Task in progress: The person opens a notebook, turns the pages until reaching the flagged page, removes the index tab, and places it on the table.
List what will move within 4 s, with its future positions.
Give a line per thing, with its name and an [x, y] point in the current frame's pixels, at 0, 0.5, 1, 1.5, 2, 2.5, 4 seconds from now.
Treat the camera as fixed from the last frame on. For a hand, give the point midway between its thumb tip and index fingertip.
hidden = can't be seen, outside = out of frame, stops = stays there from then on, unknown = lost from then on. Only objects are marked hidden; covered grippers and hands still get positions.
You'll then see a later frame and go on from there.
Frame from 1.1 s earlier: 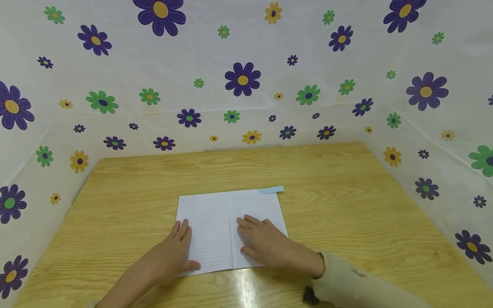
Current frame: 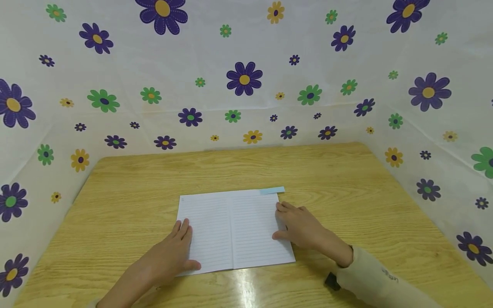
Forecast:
right hand: [275, 221] [275, 220] [275, 221] [278, 214] [279, 205] [284, 193] [280, 187]

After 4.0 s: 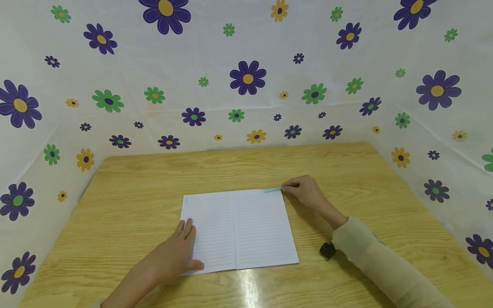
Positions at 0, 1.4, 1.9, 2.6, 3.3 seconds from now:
light blue index tab: [275, 190] [278, 182] [286, 180] [302, 181] [309, 186]
right hand: [283, 187] [286, 185] [295, 181] [310, 182] [316, 186]

